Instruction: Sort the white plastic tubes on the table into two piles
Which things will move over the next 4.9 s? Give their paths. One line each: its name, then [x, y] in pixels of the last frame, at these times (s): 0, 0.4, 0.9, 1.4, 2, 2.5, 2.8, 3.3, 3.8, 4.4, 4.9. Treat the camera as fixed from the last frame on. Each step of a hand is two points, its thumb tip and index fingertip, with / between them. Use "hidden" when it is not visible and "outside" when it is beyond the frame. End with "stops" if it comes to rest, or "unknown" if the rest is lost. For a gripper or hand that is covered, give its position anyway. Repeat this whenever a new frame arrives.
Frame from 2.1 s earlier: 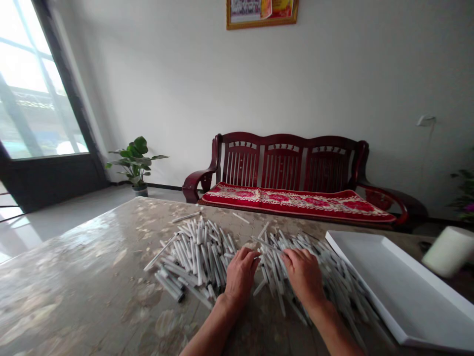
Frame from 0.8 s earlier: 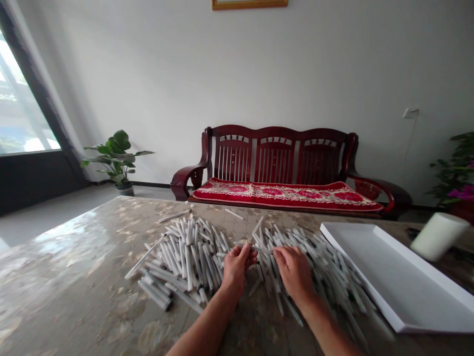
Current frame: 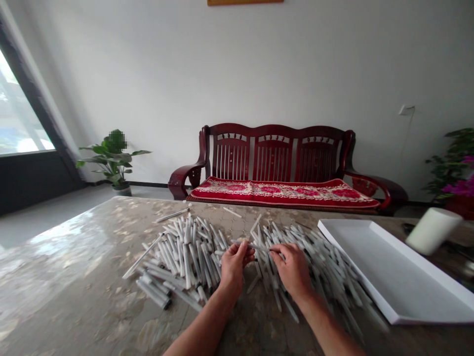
white plastic tube: [259, 248] [261, 248] [292, 243] hidden hidden hidden hidden hidden hidden hidden hidden
left hand: [249, 241]/[247, 247] [249, 240]/[247, 246] [239, 235]/[238, 243] [241, 253]/[247, 246] [256, 257]/[257, 253] [259, 259]/[258, 258] [259, 260]/[258, 258] [259, 259]/[259, 257] [258, 259]/[259, 256] [254, 259]/[261, 258] [258, 258]/[261, 257]
right hand: [274, 249]/[270, 250] [276, 250]/[271, 249] [299, 243]/[297, 245] [267, 266]/[259, 263] [274, 249]/[273, 256] [273, 249]/[275, 262] [273, 249]/[274, 260] [274, 249]/[274, 260] [274, 249]/[271, 255] [276, 251]/[271, 251] [276, 249]/[272, 250]

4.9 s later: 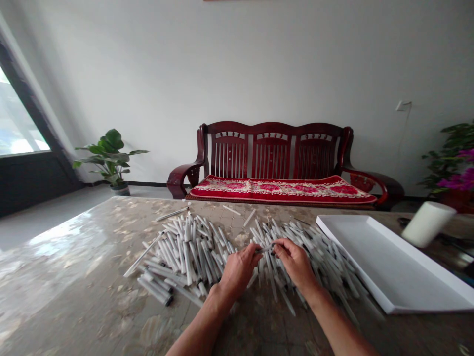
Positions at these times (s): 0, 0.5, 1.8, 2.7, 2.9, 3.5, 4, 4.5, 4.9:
white plastic tube: [267, 248] [266, 248] [263, 244] [256, 252] [256, 249] hidden hidden hidden hidden
left hand: [258, 254]/[261, 253] [256, 254]/[258, 254] [251, 250]/[252, 246] [248, 236]/[247, 239] [250, 235]/[249, 241] [233, 238]/[234, 234] [234, 251]/[233, 250] [236, 258]/[234, 259] [235, 258]/[234, 256]
right hand: [275, 245]/[271, 246] [279, 245]/[274, 243] [287, 241]/[283, 241] [261, 253]/[261, 271] [263, 255]/[263, 266] [263, 262]/[256, 251] [259, 269]/[253, 259] [271, 262]/[261, 258] [276, 259]/[267, 254]

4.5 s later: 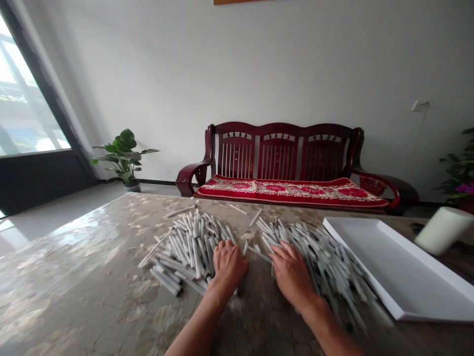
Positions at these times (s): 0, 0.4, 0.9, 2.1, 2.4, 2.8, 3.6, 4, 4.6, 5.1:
white plastic tube: [260, 254] [260, 254] [267, 248] [271, 249] [266, 247] [261, 248] stops
left hand: [242, 256]/[239, 257] [241, 256]/[240, 254] [253, 236]/[250, 242] [260, 251]/[256, 236] [265, 247]/[263, 245] [258, 242]/[256, 250] stops
right hand: [276, 261]/[266, 257] [281, 258]/[273, 253] [281, 251]/[272, 249] [288, 242]/[288, 248] [287, 242]/[284, 249] [277, 253]/[275, 250] [278, 252]/[275, 254] [278, 252]/[274, 253] [277, 254]/[272, 253] [276, 254]/[270, 254]

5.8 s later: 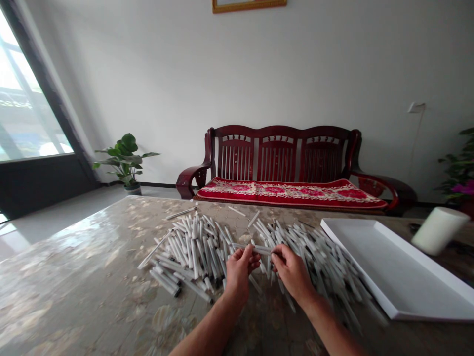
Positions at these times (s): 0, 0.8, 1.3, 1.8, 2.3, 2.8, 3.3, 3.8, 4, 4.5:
white plastic tube: [260, 250] [272, 248] hidden hidden hidden hidden hidden hidden hidden hidden
white plastic tube: hidden hidden hidden hidden [265, 238] [267, 246] [260, 249] stops
left hand: [254, 245]/[252, 252] [250, 241]/[249, 249] [236, 249]/[237, 249] [235, 250]/[235, 248] [246, 245]/[249, 244] [264, 249]/[261, 241] [259, 247]/[258, 246] stops
right hand: [274, 254]/[271, 256] [292, 248]/[291, 251] [252, 279]/[247, 271] [266, 266]/[261, 266] [285, 246]/[283, 236] [283, 242]/[282, 246] [281, 243]/[279, 260] [276, 250]/[274, 251] [276, 248]/[275, 258] [274, 250]/[272, 249]

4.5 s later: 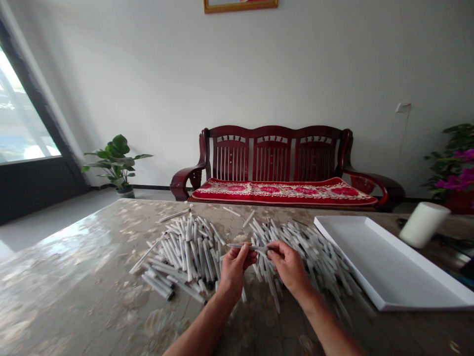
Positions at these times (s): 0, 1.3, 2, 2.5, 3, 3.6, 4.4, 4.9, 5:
white plastic tube: [251, 247] [251, 248] [270, 256] hidden hidden hidden hidden hidden hidden
left hand: [250, 245]/[250, 246] [247, 243]/[245, 250] [227, 240]/[230, 247] [223, 254]/[223, 257] [226, 243]/[231, 240] [229, 240]/[233, 241] [221, 247]/[229, 248] [252, 258]/[252, 258] [259, 263]/[257, 264]
right hand: [268, 249]/[266, 248] [269, 249]/[267, 253] [286, 244]/[280, 242] [230, 300]/[226, 284] [260, 261]/[255, 262] [264, 259]/[255, 252] [265, 263]/[253, 260] [260, 259]/[256, 247] [258, 259]/[252, 253]

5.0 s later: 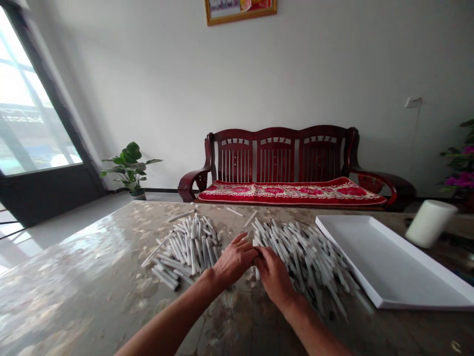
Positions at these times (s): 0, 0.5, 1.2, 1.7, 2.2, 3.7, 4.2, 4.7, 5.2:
left hand: [258, 259]/[256, 261] [246, 242]/[249, 243] [234, 239]/[237, 245] [242, 240]/[246, 244] [253, 255]/[255, 246] [246, 243]/[247, 247] stops
right hand: [257, 256]/[251, 250] [262, 247]/[258, 253] [263, 256]/[259, 258] [264, 250]/[260, 253] [268, 243]/[267, 245] [262, 251]/[261, 249] [263, 248]/[260, 252] [263, 246]/[261, 257] [263, 246]/[260, 253]

